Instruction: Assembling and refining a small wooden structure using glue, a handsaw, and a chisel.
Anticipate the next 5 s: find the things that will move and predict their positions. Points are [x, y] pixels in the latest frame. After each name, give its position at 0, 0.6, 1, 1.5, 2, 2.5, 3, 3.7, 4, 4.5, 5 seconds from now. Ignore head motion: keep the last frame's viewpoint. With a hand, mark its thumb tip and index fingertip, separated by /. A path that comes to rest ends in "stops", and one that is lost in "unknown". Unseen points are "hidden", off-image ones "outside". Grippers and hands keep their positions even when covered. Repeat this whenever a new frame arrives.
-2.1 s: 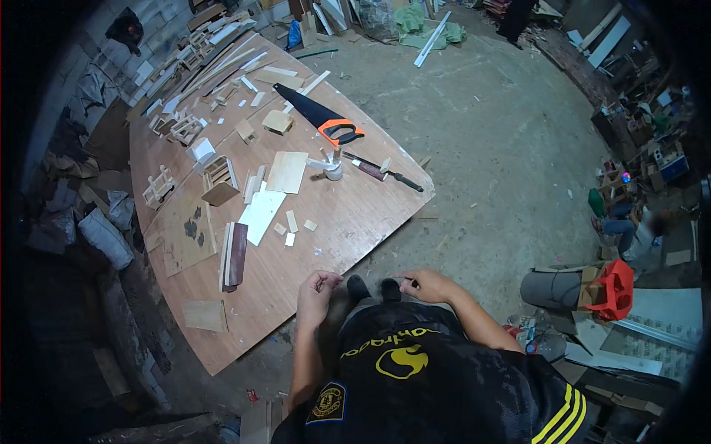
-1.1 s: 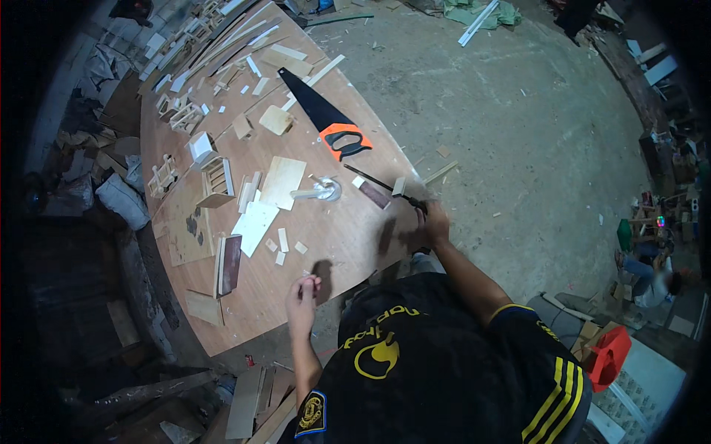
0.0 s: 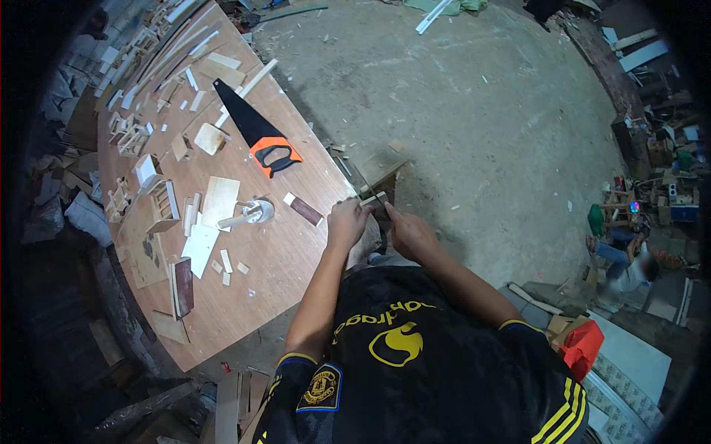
small pale wooden block: [373, 201] [368, 197] [362, 193] [361, 195] [363, 195] [363, 193] [361, 190] [361, 187] [359, 187] [359, 185] [362, 182]
left hand: [369, 207]/[361, 208] [371, 214]/[367, 198] [373, 212]/[369, 198] [348, 182]/[340, 175] [347, 183]/[344, 179] [348, 184]/[344, 180] [346, 187]/[345, 181] stops
right hand: [395, 225]/[388, 204] [382, 211]/[382, 207] [383, 203]/[388, 205] [375, 208]/[378, 208] [381, 213]/[377, 205] [375, 208]/[379, 211] [374, 202]/[378, 205] [377, 203]/[381, 206] [376, 204]/[381, 207] [375, 204]/[380, 210] [372, 198]/[378, 203]

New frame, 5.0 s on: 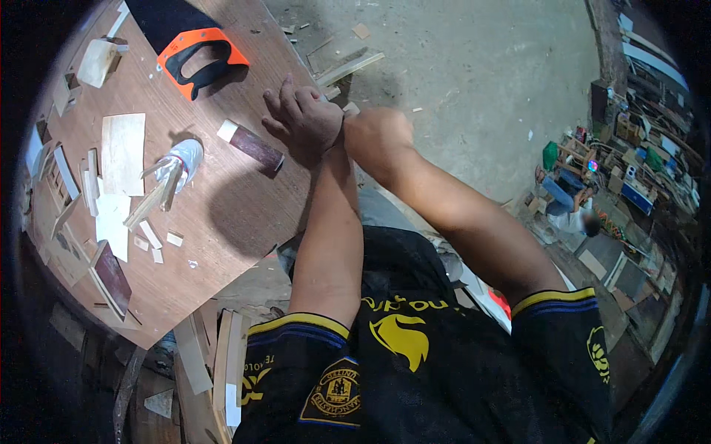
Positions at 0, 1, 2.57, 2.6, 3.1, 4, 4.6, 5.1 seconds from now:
left hand: [309, 97]/[312, 97] [308, 99]/[304, 96] [308, 91]/[302, 86] [308, 91]/[303, 86] [311, 98]/[308, 92] [311, 95]/[303, 87] [311, 93]/[302, 83] [312, 93]/[297, 79]
right hand: [358, 130]/[362, 135] [360, 123]/[364, 125] [370, 144]/[372, 147] [368, 145]/[371, 148] [363, 137]/[363, 135] [363, 132]/[366, 135] [367, 128]/[371, 134] [361, 125]/[366, 132]

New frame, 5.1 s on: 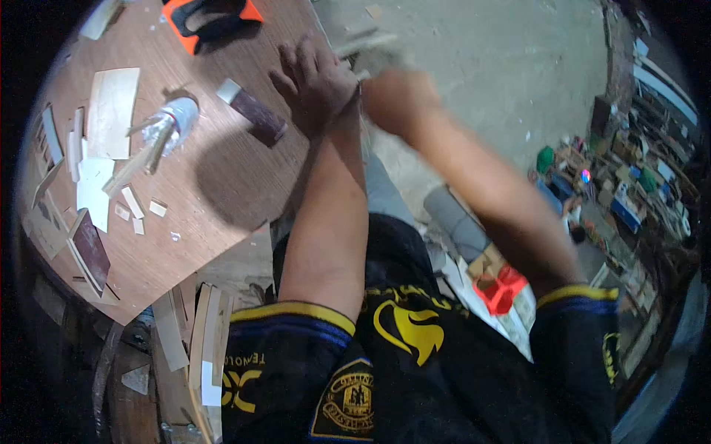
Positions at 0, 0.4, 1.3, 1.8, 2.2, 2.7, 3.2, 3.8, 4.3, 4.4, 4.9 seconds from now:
right hand: [381, 101]/[383, 109] [386, 100]/[384, 104] [379, 97]/[382, 102] [382, 101]/[376, 101] [386, 95]/[379, 94] [402, 117]/[393, 112] [380, 117]/[379, 113] [375, 113]/[373, 112] [379, 110]/[377, 111] [373, 106]/[372, 106] [374, 111]/[375, 114]

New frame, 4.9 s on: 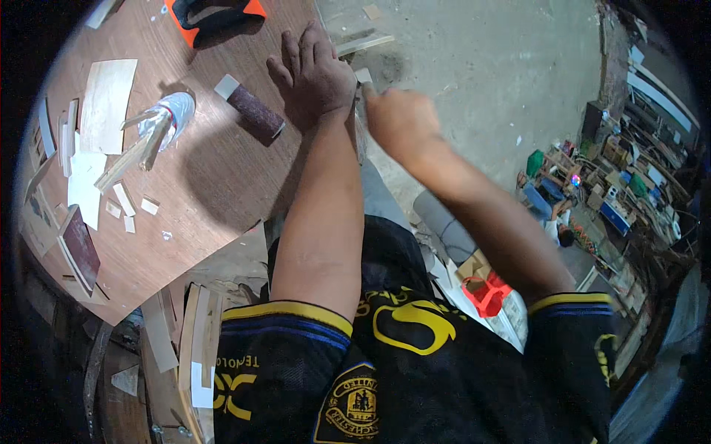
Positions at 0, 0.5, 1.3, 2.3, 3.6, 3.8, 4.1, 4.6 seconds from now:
thin saw with black handle: [361, 88] [362, 87] [364, 84] [466, 151] [312, 132] [287, 117] [259, 121] [259, 121]
small pale wooden block: [362, 77] [360, 77] [365, 75] hidden [214, 245] [178, 271] [141, 289] [152, 326]
left hand: [327, 50]/[317, 30] [330, 54]/[321, 33] [326, 52]/[319, 33] [318, 46]/[314, 36] [223, 251]/[212, 229] [183, 279]/[170, 256] [142, 293]/[134, 274] [151, 330]/[147, 314]
right hand: [375, 111]/[376, 114] [392, 108]/[385, 105] [379, 98]/[377, 103] [490, 183]/[483, 167] [377, 157]/[355, 121] [343, 147]/[322, 111] [277, 178]/[258, 154] [174, 183]/[166, 164]

